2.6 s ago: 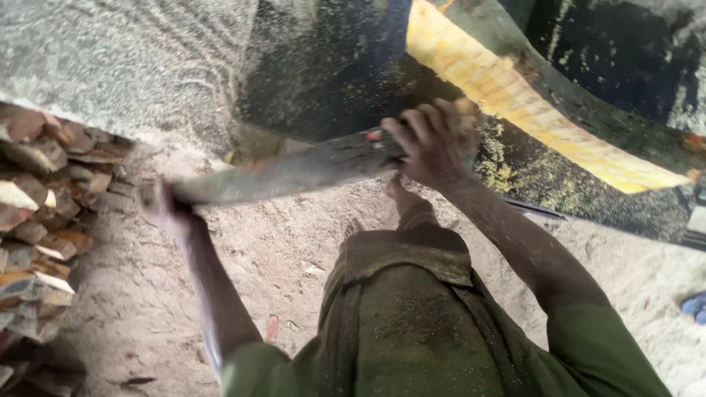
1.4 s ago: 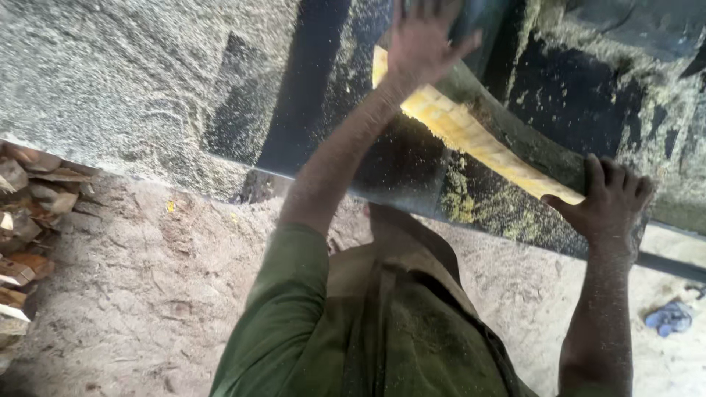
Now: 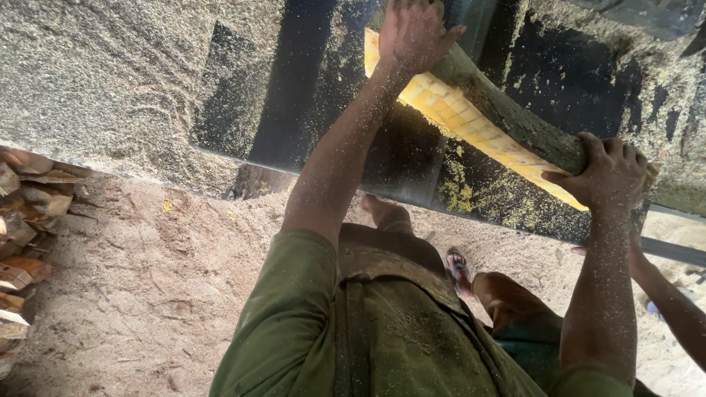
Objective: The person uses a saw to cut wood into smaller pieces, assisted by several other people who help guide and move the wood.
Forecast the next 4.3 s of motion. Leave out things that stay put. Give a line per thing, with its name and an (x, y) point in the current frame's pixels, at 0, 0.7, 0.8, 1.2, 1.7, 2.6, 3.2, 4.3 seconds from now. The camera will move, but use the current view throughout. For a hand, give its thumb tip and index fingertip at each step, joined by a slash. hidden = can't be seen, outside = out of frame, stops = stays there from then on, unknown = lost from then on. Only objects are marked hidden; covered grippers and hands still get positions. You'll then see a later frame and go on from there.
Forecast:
curved log with yellow cut face: (491, 116) (490, 124) (493, 127) (507, 146) (513, 159) (513, 159) hidden hidden
mossy bark-covered log: hidden hidden hidden hidden hidden outside outside (465, 17)
right hand: (541, 178)/(584, 140) (535, 191)/(580, 159) (533, 205)/(580, 176) (467, 234)/(508, 202) (412, 230)/(435, 191) (427, 161)/(454, 126) (467, 61)/(497, 26) (465, 43)/(497, 44)

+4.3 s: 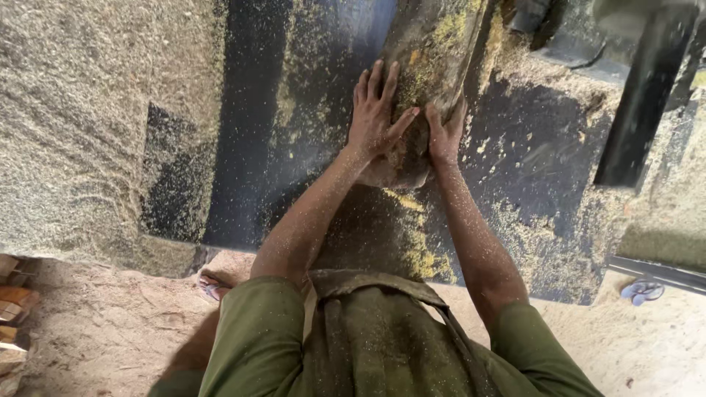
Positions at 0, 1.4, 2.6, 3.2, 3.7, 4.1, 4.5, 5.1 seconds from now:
mossy bark-covered log: (425, 72) (390, 179) hidden hidden hidden (468, 21) (472, 45) (459, 89)
tapered yellow wood slab: hidden (451, 187) (573, 236) (585, 245) stops
left hand: (419, 109)/(396, 61) (391, 334)/(388, 278) (335, 189)/(306, 159) (330, 189)/(303, 158) (328, 194)/(302, 166) (332, 199)/(307, 172) (444, 111)/(422, 71) (414, 188)/(401, 159)
right hand: (428, 93)/(465, 83) (380, 253)/(406, 230) (552, 206)/(571, 190) (449, 215)/(478, 196) (450, 222)/(475, 204) (442, 213)/(479, 189) (444, 27)/outside (417, 122)/(492, 96)

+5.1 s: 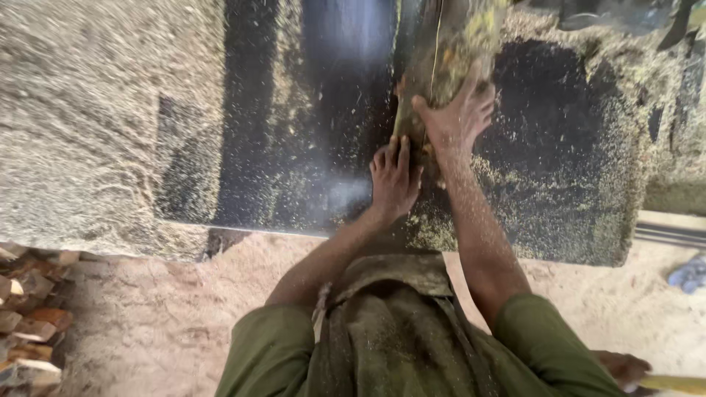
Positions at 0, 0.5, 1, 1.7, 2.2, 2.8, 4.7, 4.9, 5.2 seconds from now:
mossy bark-covered log: (450, 61) (434, 137) (374, 143) (298, 166) (296, 168) (305, 149) hidden hidden hidden
thin wood offcut with flared end: hidden hidden hidden (352, 223) (511, 189) (572, 221) hidden hidden hidden
left hand: (419, 166)/(402, 138) (435, 282)/(423, 244) (386, 106)/(352, 103) (288, 187)/(271, 199) (308, 240)/(276, 222) (317, 264)/(295, 242) unknown
right hand: (414, 100)/(484, 62) (421, 209)/(462, 162) (445, 198)/(452, 131) (329, 203)/(319, 171) (508, 168)/(508, 142) (301, 226)/(321, 177) (322, 184)/(322, 152) (323, 188)/(324, 156) (317, 184)/(318, 153)

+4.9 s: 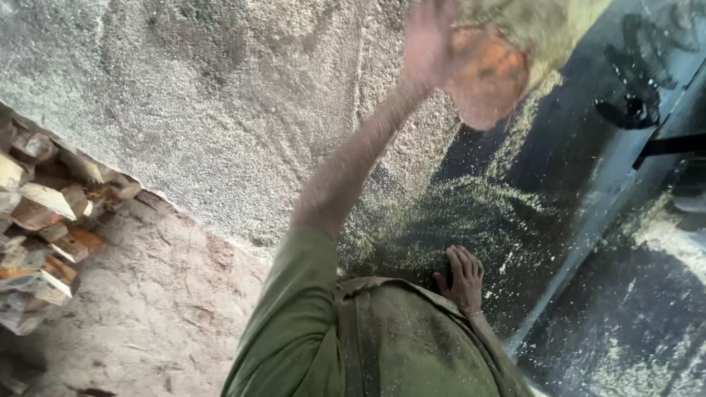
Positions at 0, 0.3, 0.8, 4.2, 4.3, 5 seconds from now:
thick pale log with orange end: (518, 39) (518, 39) (518, 39) (518, 39) (518, 39) (644, 110)
left hand: (501, 56)/outside (446, 220)/(441, 182) (401, 247)/(393, 227) (409, 232)/(393, 216) (432, 226)/(418, 208) (589, 134)/(564, 107)
right hand: (435, 272)/(450, 249) (433, 268)/(448, 245) (423, 257)/(439, 233) outside outside (663, 235)/(648, 216)

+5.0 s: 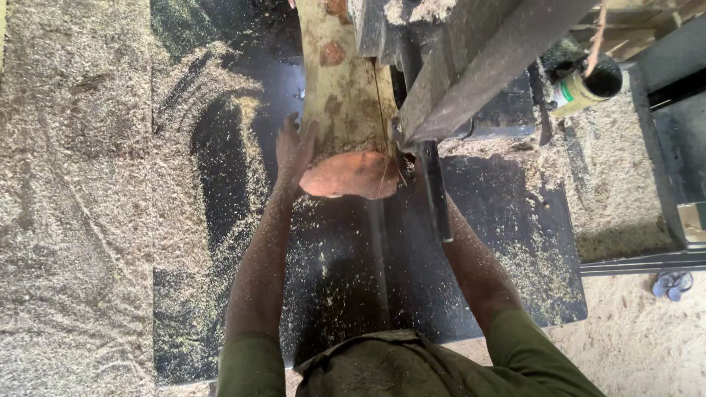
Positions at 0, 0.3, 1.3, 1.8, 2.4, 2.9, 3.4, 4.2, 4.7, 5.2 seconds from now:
thick pale log with orange end: (344, 77) (343, 76) (356, 135) (360, 160) (362, 194) (355, 257) (352, 245) (209, 133) (210, 162) (210, 162)
left hand: (317, 122)/(294, 114) (319, 119)/(296, 113) (334, 156)/(314, 144) (346, 194)/(325, 172) (337, 260)/(312, 239) (346, 353)/(316, 328) outside/(334, 353) (255, 142)/(188, 127) (282, 242)/(239, 230) (276, 281)/(237, 280)
right hand: (424, 153)/(408, 146) (414, 159)/(400, 155) (402, 150)/(392, 146) (411, 197)/(410, 184) (409, 268)/(401, 251) (420, 344)/(415, 313) (408, 319)/(416, 282) (285, 135)/(289, 96) (414, 265)/(424, 236) (420, 265)/(436, 240)

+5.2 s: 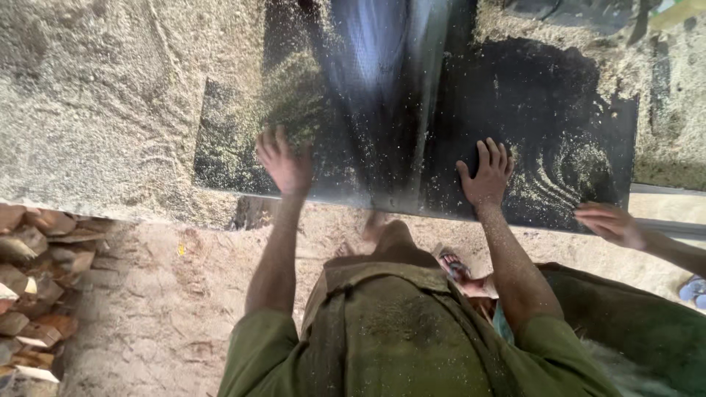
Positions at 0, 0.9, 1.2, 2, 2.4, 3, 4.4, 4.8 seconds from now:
narrow pale log section: outside outside outside outside (424, 10) (414, 103) hidden hidden
long thin pale wood strip: hidden hidden hidden hidden hidden hidden (546, 164) (570, 158)
left hand: (313, 131)/(279, 114) (464, 161)/(464, 108) (358, 169)/(335, 139) (425, 7)/outside (412, 70)/(402, 44) (402, 198)/(392, 172) (327, 149)/(302, 124) (328, 151)/(303, 127)
right hand: (457, 158)/(481, 137) (457, 157)/(482, 133) (457, 157)/(483, 136) (411, 9)/outside (411, 79)/(449, 40) (406, 208)/(441, 178) (532, 187)/(554, 166) (466, 142)/(517, 114)

